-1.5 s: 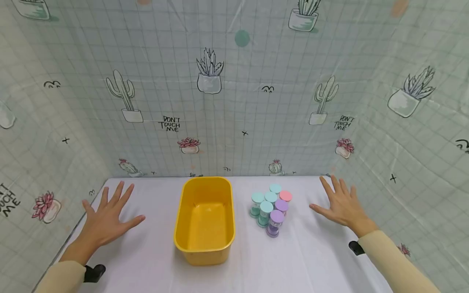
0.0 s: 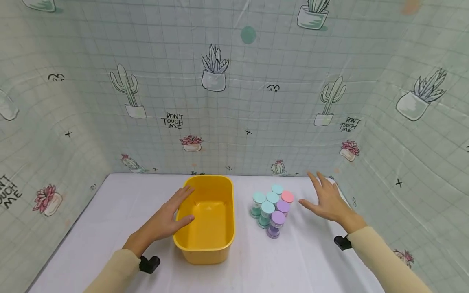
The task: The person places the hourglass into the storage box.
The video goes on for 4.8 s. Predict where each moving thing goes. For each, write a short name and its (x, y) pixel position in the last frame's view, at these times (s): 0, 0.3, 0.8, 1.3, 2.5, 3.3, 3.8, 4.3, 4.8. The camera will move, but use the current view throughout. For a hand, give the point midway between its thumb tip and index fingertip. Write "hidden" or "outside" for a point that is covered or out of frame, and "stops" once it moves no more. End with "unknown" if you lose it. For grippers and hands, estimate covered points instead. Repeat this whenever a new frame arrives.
teal hourglass: (277, 190) (277, 190) (277, 190) (277, 190) (276, 190) (275, 188) (272, 172) (247, 165) (222, 173)
right hand: (304, 186) (301, 183) (290, 183) (279, 185) (275, 191) (272, 184) (268, 167) (244, 158) (219, 167)

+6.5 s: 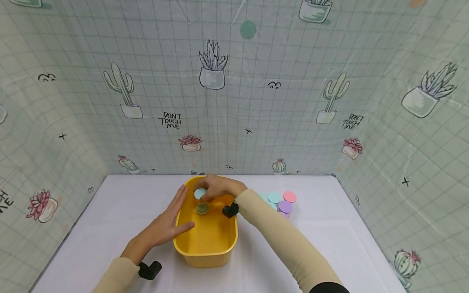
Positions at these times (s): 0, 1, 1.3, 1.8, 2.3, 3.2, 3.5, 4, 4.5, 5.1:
right hand: (199, 197) (202, 191) (218, 178) (268, 174) (289, 190) (286, 200) (286, 201) (288, 201) (292, 196) (289, 196)

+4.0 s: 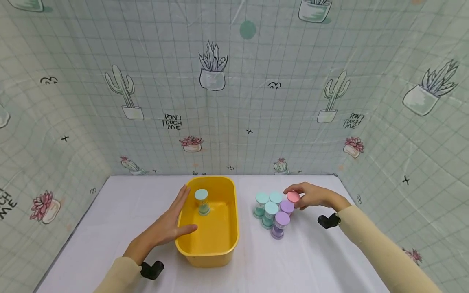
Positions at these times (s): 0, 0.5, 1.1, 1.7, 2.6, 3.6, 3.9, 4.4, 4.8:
pink hourglass: (292, 199) (295, 201) (295, 201) (294, 197) (274, 167) (221, 181) (217, 190) (215, 199) (216, 200)
right hand: (289, 200) (293, 196) (290, 196) (291, 192) (272, 161) (219, 177) (215, 189) (214, 198) (215, 198)

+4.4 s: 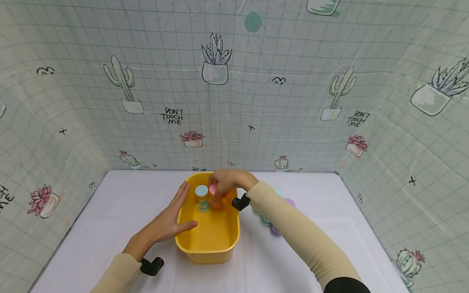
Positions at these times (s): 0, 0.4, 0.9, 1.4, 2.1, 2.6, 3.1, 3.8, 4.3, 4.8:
teal hourglass: (278, 194) (278, 194) (278, 194) (278, 194) (278, 194) (278, 194) (277, 197) (276, 195) (275, 186) (267, 161)
right hand: (215, 195) (216, 195) (215, 195) (217, 184) (266, 179) (274, 194) (276, 200) (273, 195) (273, 181) (262, 157)

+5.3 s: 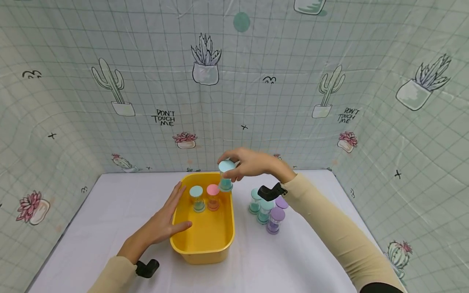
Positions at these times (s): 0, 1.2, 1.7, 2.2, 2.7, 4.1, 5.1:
teal hourglass: (226, 176) (201, 210) stops
right hand: (222, 171) (197, 208) (194, 208) (193, 205) (198, 200) (253, 195) (252, 194)

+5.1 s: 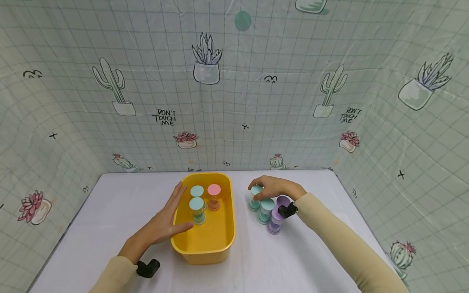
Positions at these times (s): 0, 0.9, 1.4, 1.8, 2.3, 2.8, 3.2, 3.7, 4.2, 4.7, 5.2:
teal hourglass: (256, 199) (255, 198) (250, 185) (242, 170) (230, 176) (218, 190) (215, 201) (214, 208) stops
right hand: (253, 194) (252, 194) (245, 181) (238, 165) (226, 171) (214, 187) (212, 200) (211, 207) stops

